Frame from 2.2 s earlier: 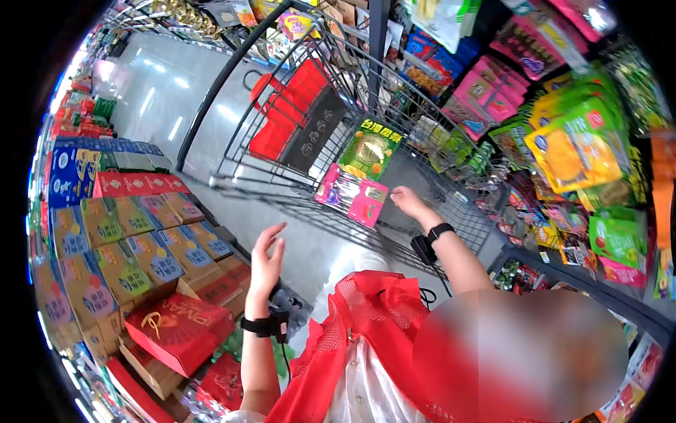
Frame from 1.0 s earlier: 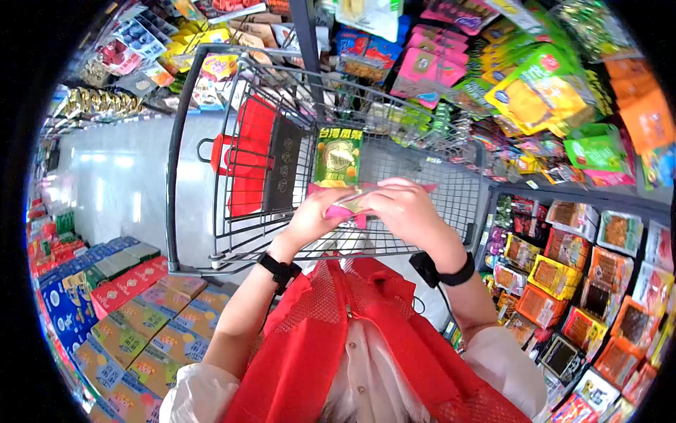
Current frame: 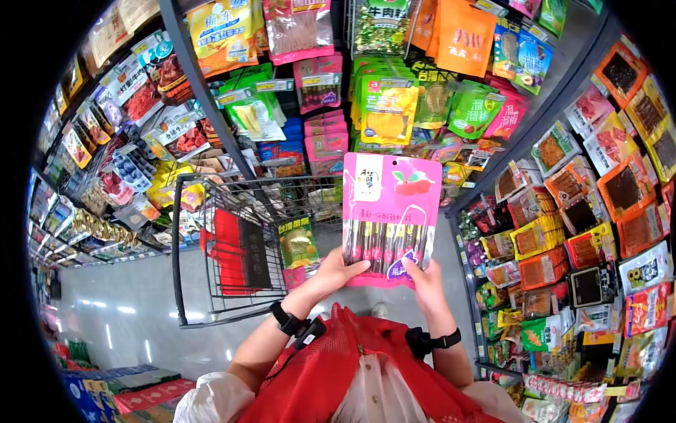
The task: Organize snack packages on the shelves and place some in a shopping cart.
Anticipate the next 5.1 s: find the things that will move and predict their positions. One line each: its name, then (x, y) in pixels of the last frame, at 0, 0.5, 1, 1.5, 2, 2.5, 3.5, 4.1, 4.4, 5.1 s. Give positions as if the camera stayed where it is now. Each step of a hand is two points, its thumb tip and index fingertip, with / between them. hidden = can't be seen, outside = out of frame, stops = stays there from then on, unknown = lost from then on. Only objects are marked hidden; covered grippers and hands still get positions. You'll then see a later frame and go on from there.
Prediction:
pink hawthorn roll packet: (390, 219) (442, 220) (403, 175) (348, 132) (336, 93) (333, 98) (330, 104) (321, 88) stops
left hand: (367, 259)/(371, 248) (425, 258)/(420, 244) (352, 167)/(348, 147) (324, 77)/(337, 64) (338, 51)/(344, 47) (342, 49)/(347, 45) (325, 92)/(336, 79) (298, 279)/(297, 278) (299, 285)/(298, 284) (312, 280)/(312, 277)
right hand: (405, 258)/(403, 252) (454, 254)/(451, 247) (414, 197)/(415, 195) (361, 147)/(362, 144) (353, 104)/(354, 103) (351, 108)/(351, 108) (343, 110)/(346, 115) (360, 242)/(361, 243) (357, 260)/(356, 261) (352, 264)/(352, 266)

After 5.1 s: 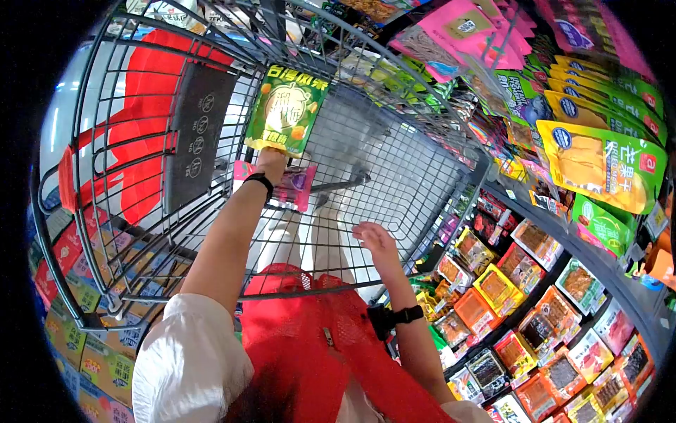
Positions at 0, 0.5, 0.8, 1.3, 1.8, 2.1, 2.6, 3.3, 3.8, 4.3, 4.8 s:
pink hawthorn roll packet: (279, 183) (346, 178) (506, 365) outside outside hidden hidden outside (645, 312) (671, 181) hidden
left hand: (278, 168)/(279, 160) (322, 176)/(330, 149) outside/(466, 378) unknown
right hand: (365, 229)/(361, 224) (412, 267)/(403, 252) (447, 352)/(445, 322) (577, 410)/(584, 401) unknown

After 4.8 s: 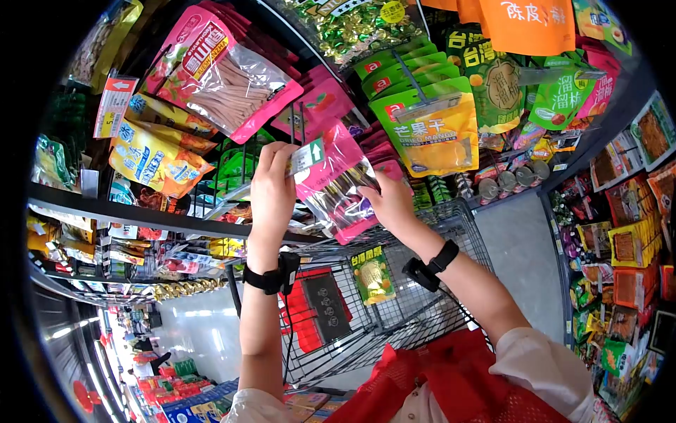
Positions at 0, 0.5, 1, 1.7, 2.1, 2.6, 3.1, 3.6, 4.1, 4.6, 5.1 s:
pink hawthorn roll packet: (338, 182) (338, 195) (338, 191) (331, 174) (314, 138) stops
green pineapple plum snack pouch: (372, 275) (372, 275) (372, 275) (372, 275) (372, 275) (372, 275) (348, 306) (327, 367) (473, 397) (615, 357) (628, 252)
left hand: (286, 171)/(295, 146) (294, 180)/(292, 152) (298, 193)/(285, 163) (312, 282)/(304, 262) (313, 322)/(303, 309) (314, 357)/(307, 347) (307, 368)/(301, 359) (316, 388)/(312, 369) (459, 418)/(466, 403) (579, 391)/(582, 378) (548, 157)/(542, 137)
right hand: (362, 185)/(373, 181) (360, 192)/(372, 180) (366, 194)/(373, 171) (361, 182)/(371, 182) (373, 243)/(374, 245) (375, 300)/(384, 298) (351, 311)/(353, 308) (349, 382)/(347, 373) (481, 412)/(487, 400) (613, 379)/(623, 358) (641, 273)/(641, 261)

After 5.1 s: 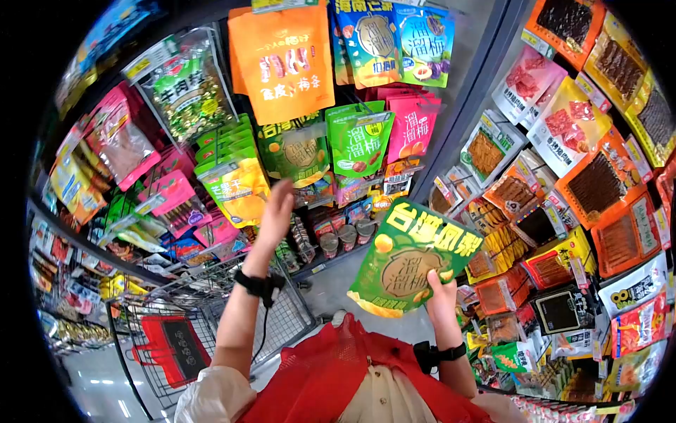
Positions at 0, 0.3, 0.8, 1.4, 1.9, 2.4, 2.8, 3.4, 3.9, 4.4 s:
green pineapple plum snack pouch: (412, 259) (412, 217) (440, 161) (430, 161) (363, 190) (304, 179) (299, 183) (298, 180) (298, 175) (303, 182)
left hand: (290, 193)/(290, 181) (278, 123)/(281, 109) unknown
right hand: (430, 272)/(431, 263) (426, 226)/(426, 220) (450, 170)/(447, 169) (439, 167)/(437, 166) (377, 191)/(377, 190) (324, 180)/(324, 184) (326, 180)/(328, 184) (325, 172)/(326, 178) (316, 166)/(319, 167) (329, 205)/(335, 205)

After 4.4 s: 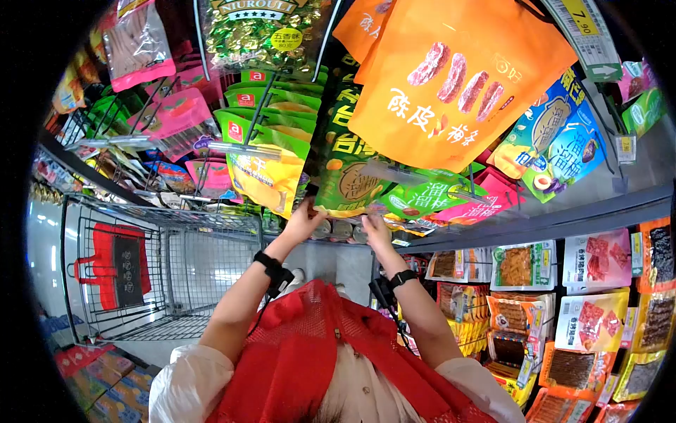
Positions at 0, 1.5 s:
green pineapple plum snack pouch: (354, 178) (332, 223)
left hand: (326, 212)/(316, 198) outside
right hand: (364, 214)/(368, 213) (273, 384)/(274, 381)

